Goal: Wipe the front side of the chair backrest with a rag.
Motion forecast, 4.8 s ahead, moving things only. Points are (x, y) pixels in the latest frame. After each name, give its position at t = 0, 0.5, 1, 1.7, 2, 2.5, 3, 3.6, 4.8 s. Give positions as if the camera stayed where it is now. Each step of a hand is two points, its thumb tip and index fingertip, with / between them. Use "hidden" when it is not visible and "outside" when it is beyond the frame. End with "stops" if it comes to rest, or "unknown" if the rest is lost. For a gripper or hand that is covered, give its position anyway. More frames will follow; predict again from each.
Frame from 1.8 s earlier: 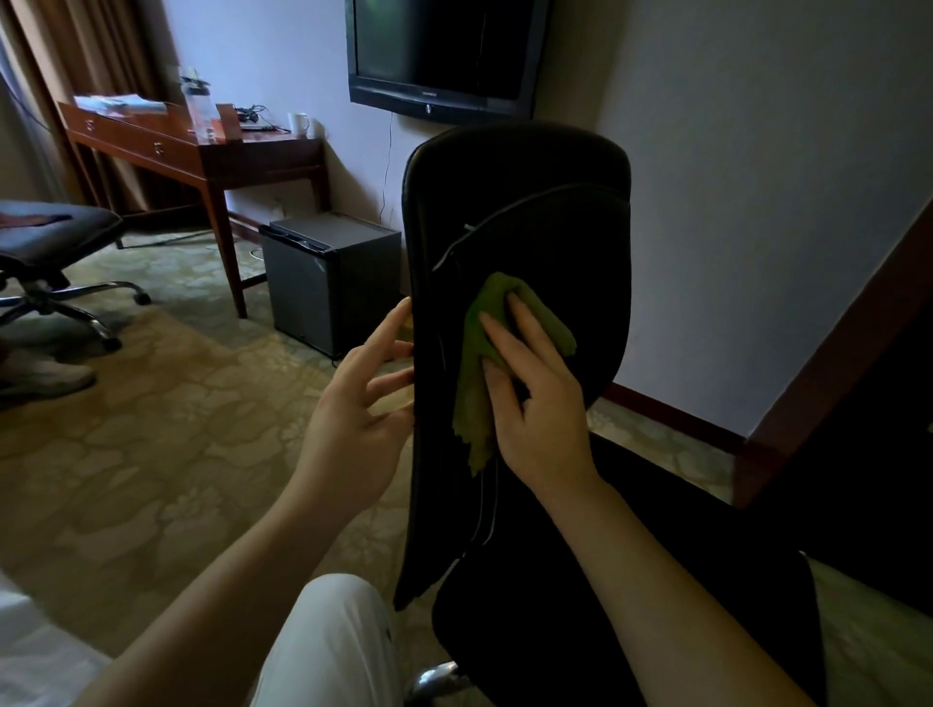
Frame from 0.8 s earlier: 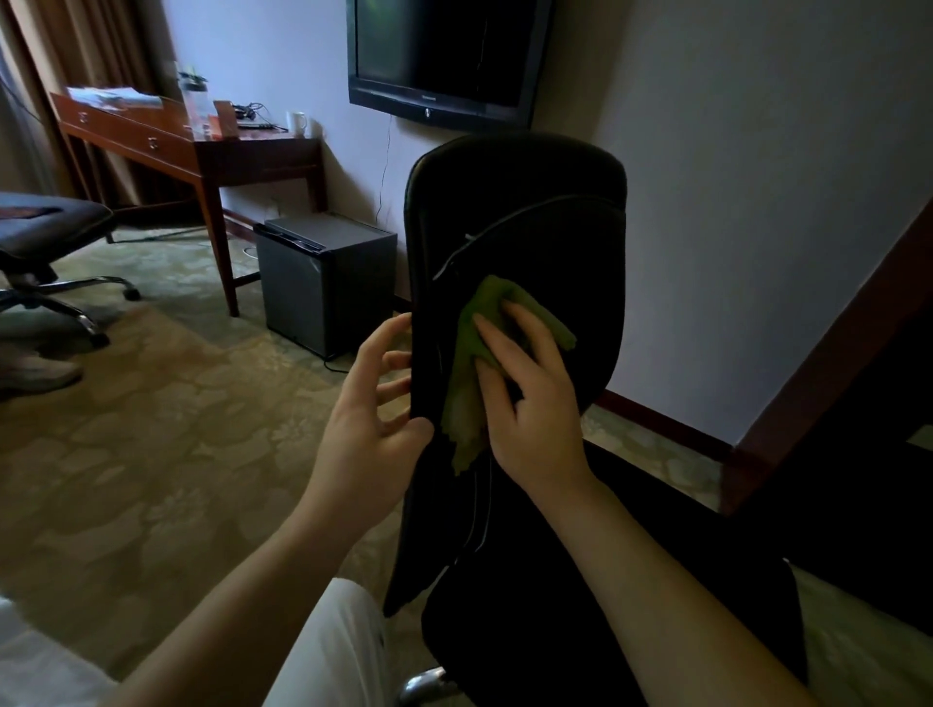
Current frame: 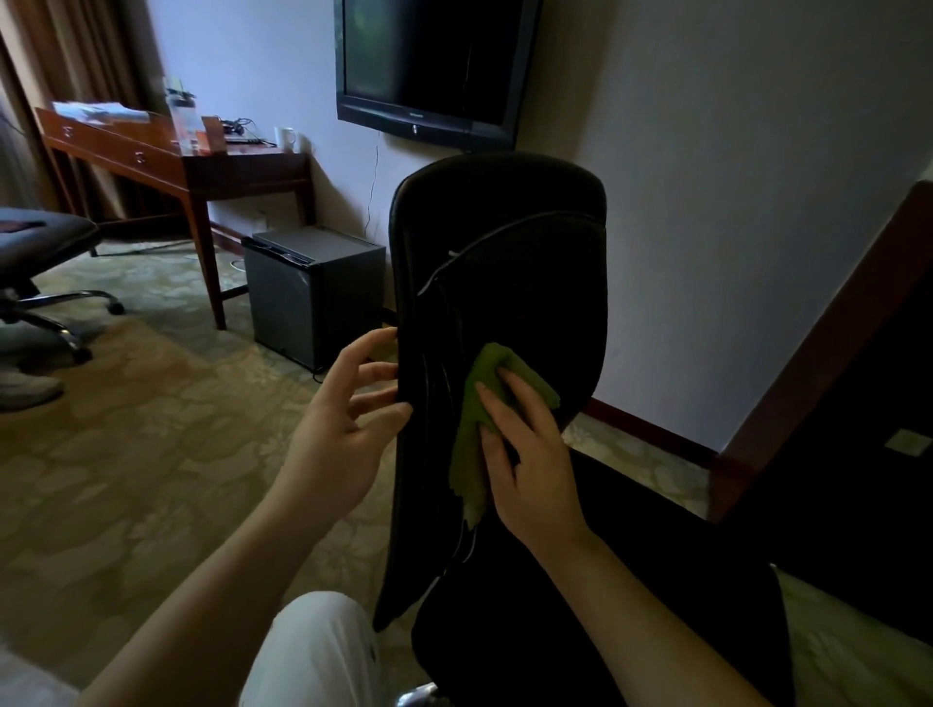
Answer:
green rag: (488, 405) (478, 343) (484, 363) (486, 331) (494, 384) (493, 391) (489, 402) (487, 407) (492, 398)
left hand: (407, 407)/(400, 335) (413, 411)/(402, 334) (402, 418)/(400, 333) (404, 414)/(396, 333) (407, 426)/(396, 343) (409, 425)/(396, 341) (410, 423)/(397, 338) (407, 426)/(396, 338) (404, 436)/(395, 357)
right hand: (488, 419)/(479, 377) (469, 359)/(458, 321) (478, 380)/(467, 338) (478, 350)/(466, 306) (487, 400)/(476, 359) (488, 406)/(477, 368) (483, 418)/(473, 379) (485, 418)/(475, 384) (502, 402)/(486, 367)

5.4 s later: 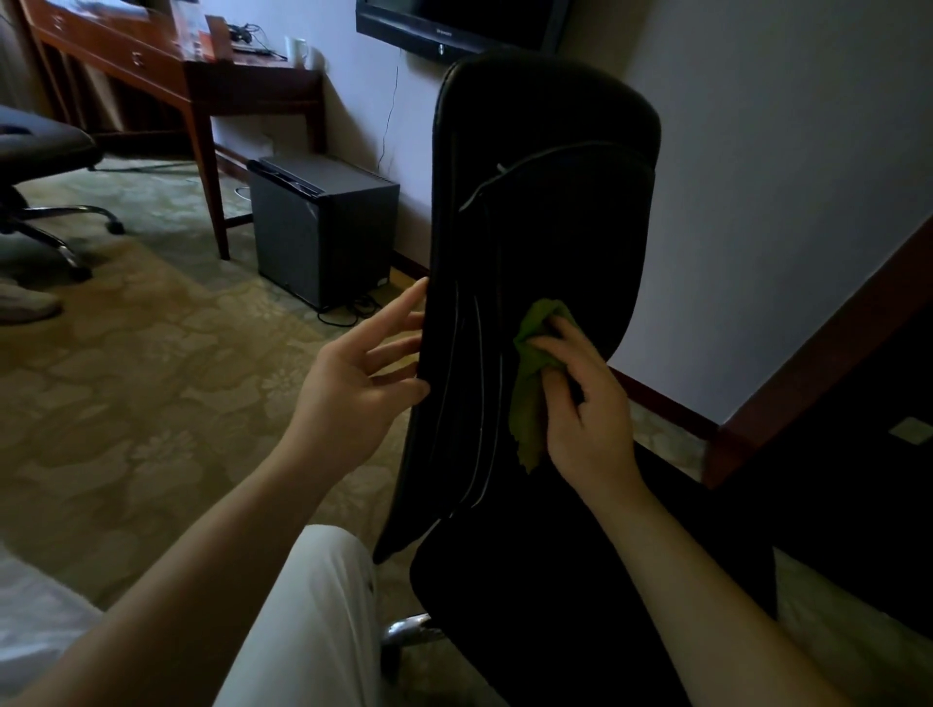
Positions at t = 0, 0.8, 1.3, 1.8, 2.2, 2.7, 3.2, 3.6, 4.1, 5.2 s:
green rag: (535, 361) (523, 330) (519, 322) (528, 316) (526, 373) (527, 373) (518, 355) (527, 379) (520, 353) (536, 342)
left hand: (423, 392)/(420, 291) (428, 387)/(422, 290) (441, 389)/(429, 295) (437, 388)/(433, 302) (431, 399)/(431, 307) (431, 372)/(441, 301) (426, 370)/(438, 300) (430, 370)/(440, 301) (429, 375)/(433, 301) (426, 362)/(448, 304)
right hand: (547, 365)/(526, 337) (525, 343)/(506, 317) (529, 327)/(507, 298) (539, 317)/(520, 291) (527, 376)/(513, 352) (527, 375)/(521, 352) (512, 360)/(505, 333) (539, 357)/(545, 328) (516, 357)/(522, 326) (532, 356)/(531, 328)

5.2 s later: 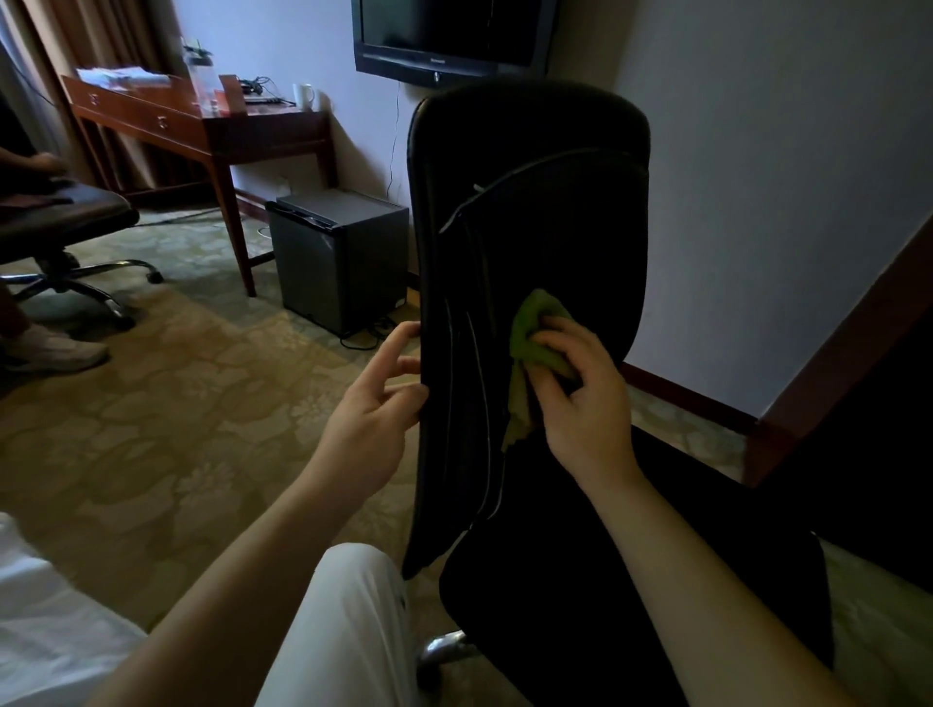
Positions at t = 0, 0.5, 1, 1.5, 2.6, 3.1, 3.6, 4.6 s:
green rag: (532, 350) (549, 387) (517, 366) (521, 384) (513, 385) (513, 369) (508, 376) (520, 404)
left hand: (426, 379)/(437, 322) (434, 384)/(435, 318) (432, 404)/(423, 320) (419, 399)/(423, 326) (435, 381)/(439, 332) (444, 408)/(427, 331) (436, 412)/(420, 336) (429, 440)/(423, 347)
right hand: (530, 364)/(526, 337) (544, 401)/(542, 375) (510, 384)/(506, 362) (519, 399)/(513, 378) (508, 408)/(509, 380) (509, 384)/(510, 362) (509, 386)/(509, 363) (520, 414)/(519, 390)

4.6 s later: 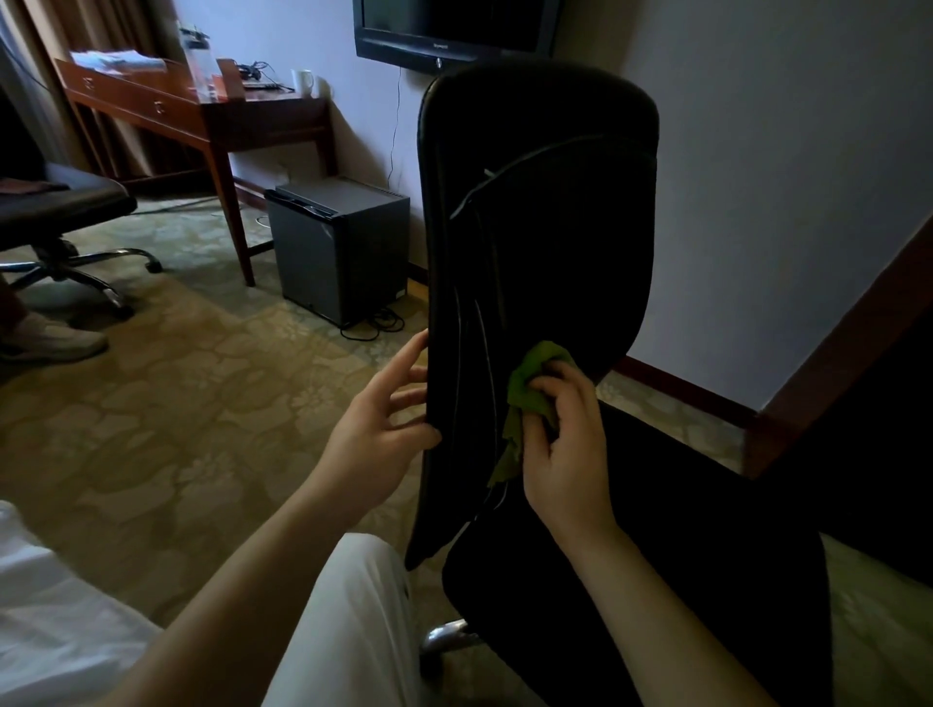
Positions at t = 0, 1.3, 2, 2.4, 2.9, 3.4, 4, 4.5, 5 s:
green rag: (528, 395) (515, 381) (527, 402) (530, 405) (548, 418) (542, 428) (550, 410) (526, 395) (543, 435)
left hand: (436, 430)/(431, 336) (431, 441)/(428, 352) (431, 444)/(435, 381) (443, 451)/(438, 376) (436, 451)/(437, 381) (433, 449)/(436, 380) (431, 445)/(435, 380) (438, 444)/(434, 379) (433, 427)/(439, 382)
right hand: (527, 405)/(527, 381) (522, 390)/(522, 365) (528, 413)/(525, 387) (532, 407)/(531, 380) (555, 404)/(556, 384) (539, 435)/(534, 413) (549, 405)/(548, 388) (517, 408)/(519, 386) (542, 426)/(547, 404)

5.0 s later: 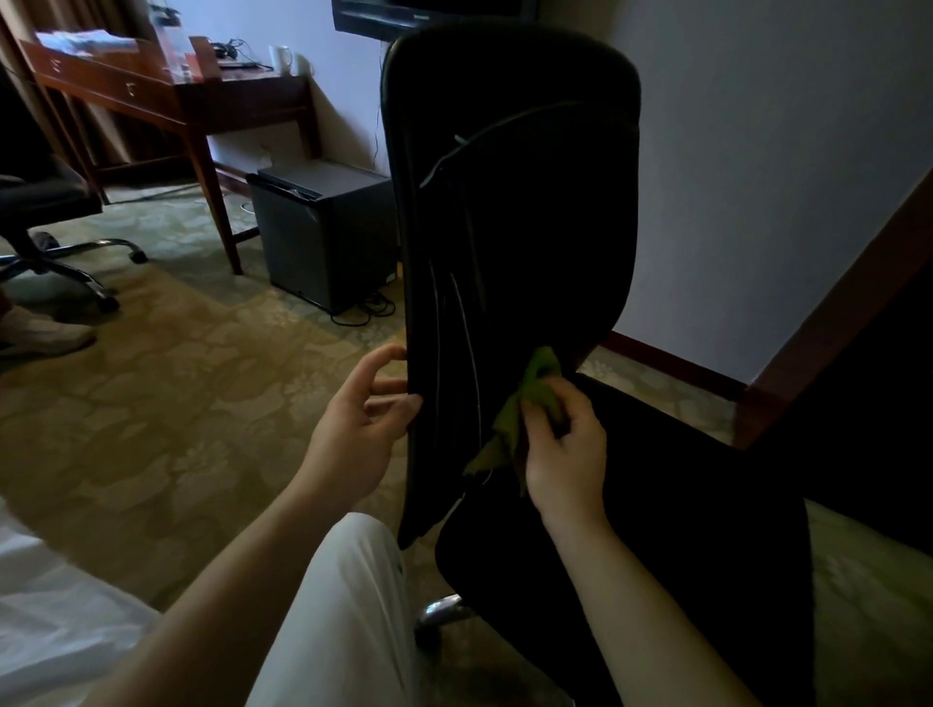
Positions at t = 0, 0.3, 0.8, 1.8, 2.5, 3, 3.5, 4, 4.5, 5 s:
green rag: (525, 408) (492, 347) (512, 362) (517, 434) (520, 432) (500, 387) (508, 409) (509, 424) (510, 406) (504, 423)
left hand: (414, 403)/(418, 358) (417, 402)/(415, 352) (416, 411)/(410, 352) (421, 434)/(411, 355) (424, 427)/(410, 366) (424, 430)/(409, 363) (428, 428)/(409, 362) (431, 429)/(409, 363) stops
right hand: (524, 399)/(528, 377) (489, 355)/(493, 332) (508, 368)/(510, 344) (522, 419)/(520, 405) (529, 420)/(526, 404) (498, 396)/(503, 374) (494, 437)/(492, 419) (498, 446)/(495, 422) (501, 425)/(500, 402) (499, 444)/(492, 426)

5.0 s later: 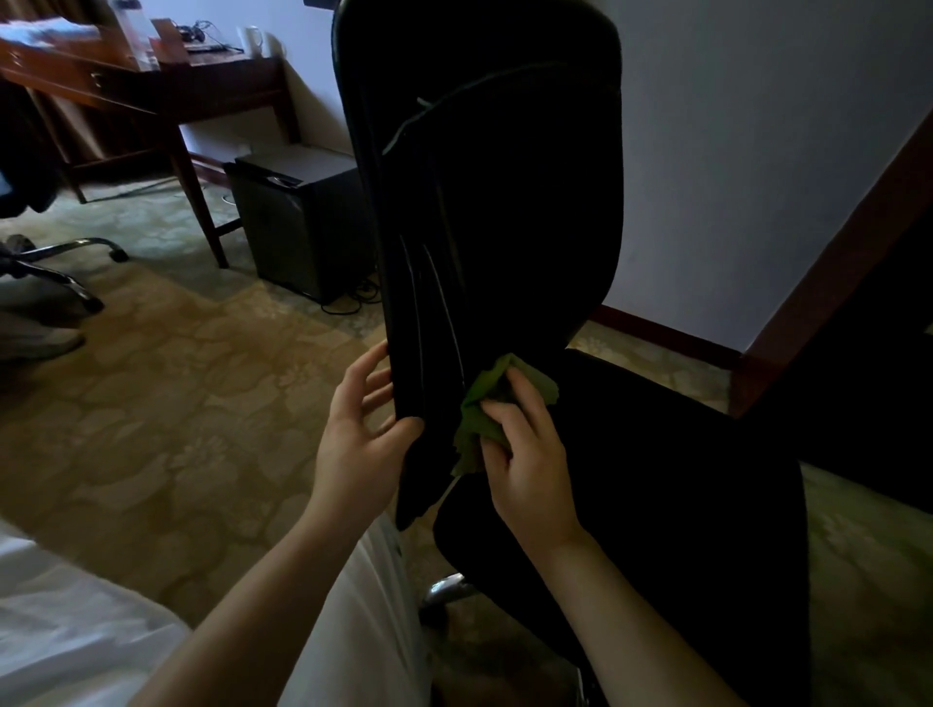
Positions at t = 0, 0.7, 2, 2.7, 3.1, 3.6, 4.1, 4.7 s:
green rag: (491, 399) (494, 404) (498, 400) (509, 421) (487, 436) (508, 490) (482, 445) (501, 455)
left hand: (421, 411)/(390, 341) (402, 393)/(388, 316) (412, 432)/(391, 338) (410, 433)/(390, 346) (409, 441)/(392, 374) (410, 444)/(396, 372) (415, 449)/(395, 371) (412, 456)/(397, 379)
right hand: (487, 422)/(480, 403) (488, 416)/(484, 397) (494, 414)/(500, 385) (510, 425)/(516, 402) (488, 450)/(492, 429) (516, 477)/(520, 458) (485, 457)/(491, 438) (505, 458)/(512, 436)

